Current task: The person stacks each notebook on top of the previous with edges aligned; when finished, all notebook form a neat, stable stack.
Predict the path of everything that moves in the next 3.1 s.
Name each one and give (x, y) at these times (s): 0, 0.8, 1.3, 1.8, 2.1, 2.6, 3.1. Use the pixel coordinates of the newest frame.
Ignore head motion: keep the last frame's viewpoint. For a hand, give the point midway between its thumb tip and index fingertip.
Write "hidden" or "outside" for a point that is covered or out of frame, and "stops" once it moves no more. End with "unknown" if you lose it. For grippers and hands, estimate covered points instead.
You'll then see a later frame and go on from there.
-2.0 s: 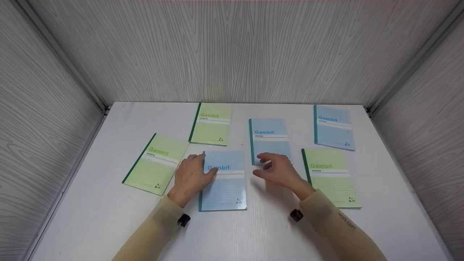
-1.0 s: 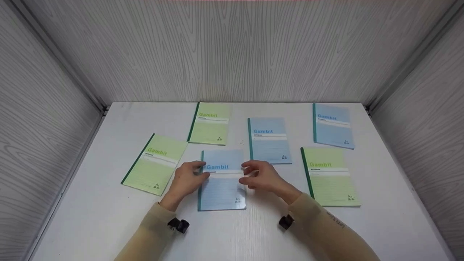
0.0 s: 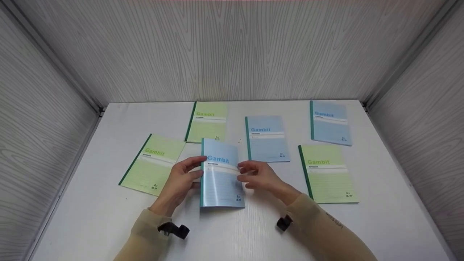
blue notebook: (221, 174) (240, 161) (261, 144) (269, 140) stops
left hand: (201, 162) (216, 155) (238, 143) (248, 139) stops
right hand: (233, 169) (254, 156) (275, 140) (282, 136) stops

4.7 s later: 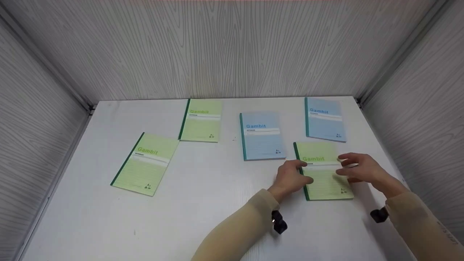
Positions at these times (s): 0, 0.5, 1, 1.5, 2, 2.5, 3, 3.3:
green notebook: (323, 170) (323, 169) (323, 169) (328, 165) (326, 162) (321, 163) (299, 155) (285, 147)
left hand: (306, 169) (307, 168) (303, 168) (310, 161) (310, 158) (298, 161) (274, 154) (260, 146)
right hand: (333, 161) (332, 164) (330, 164) (331, 161) (331, 159) (331, 157) (312, 148) (297, 141)

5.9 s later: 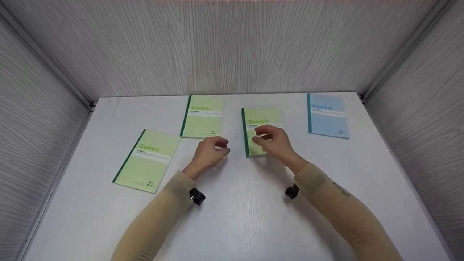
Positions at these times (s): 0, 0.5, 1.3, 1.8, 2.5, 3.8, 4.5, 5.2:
green notebook: (146, 160) (146, 160) (146, 160) (146, 160) (150, 161) (149, 156) (187, 155) (240, 140)
left hand: (226, 143) (209, 149) (162, 148) (133, 152) (131, 156) (129, 146) (162, 150) (216, 139)
right hand: (251, 130) (229, 142) (188, 151) (166, 161) (158, 166) (162, 164) (204, 155) (254, 137)

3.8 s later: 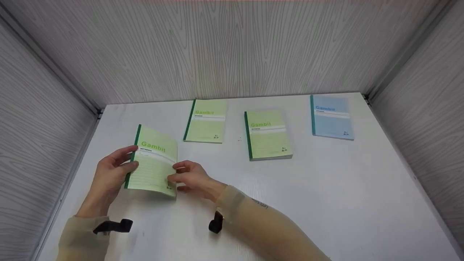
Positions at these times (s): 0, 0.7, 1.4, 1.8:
green notebook: (154, 161) (191, 159) (243, 143) (261, 134)
left hand: (135, 151) (166, 155) (219, 143) (238, 135)
right hand: (166, 169) (207, 159) (257, 141) (275, 131)

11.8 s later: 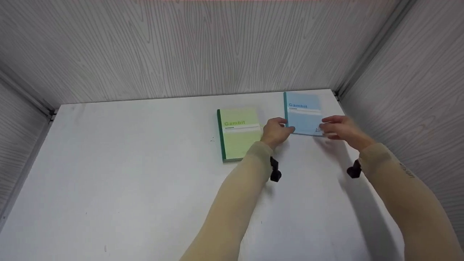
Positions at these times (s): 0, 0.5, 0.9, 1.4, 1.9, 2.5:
blue notebook: (304, 114) (303, 114) (302, 115) (301, 115) (302, 117) (282, 125)
left hand: (286, 122) (285, 123) (284, 122) (282, 123) (284, 129) (265, 134)
right hand: (316, 120) (316, 123) (315, 125) (314, 123) (314, 123) (297, 126)

